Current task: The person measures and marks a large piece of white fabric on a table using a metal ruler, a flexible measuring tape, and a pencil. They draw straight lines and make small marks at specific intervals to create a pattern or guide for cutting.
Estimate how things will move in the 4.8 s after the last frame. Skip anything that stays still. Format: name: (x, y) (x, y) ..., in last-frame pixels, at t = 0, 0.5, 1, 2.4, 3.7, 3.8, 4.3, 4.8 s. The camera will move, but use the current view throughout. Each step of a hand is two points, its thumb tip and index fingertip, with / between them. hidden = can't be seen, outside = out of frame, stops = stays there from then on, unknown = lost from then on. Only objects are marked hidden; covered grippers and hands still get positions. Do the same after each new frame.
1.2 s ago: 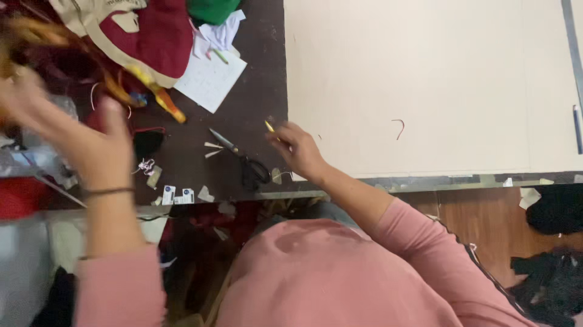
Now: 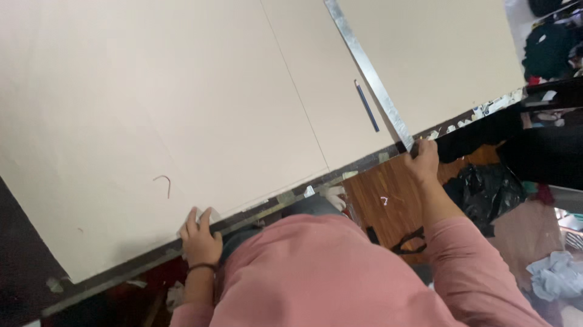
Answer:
long metal ruler: (351, 44) (296, 43) (92, 228) (69, 56) (53, 39) (55, 40) outside outside
short yellow pencil: hidden hidden (387, 112) (294, 6) (288, 1) outside (176, 14) (104, 43)
left hand: (213, 235)/(210, 212) (213, 207)/(207, 196) (118, 198)/(124, 185) (69, 116)/(37, 118) (45, 92)/(19, 96) (46, 93)/(20, 97) outside outside
right hand: (405, 155)/(416, 146) (431, 168)/(440, 168) (386, 136)/(386, 122) (298, 15)/(291, 12) (287, 10)/(282, 4) (288, 8)/(284, 9) (182, 30)/(170, 22) (115, 48)/(95, 48)

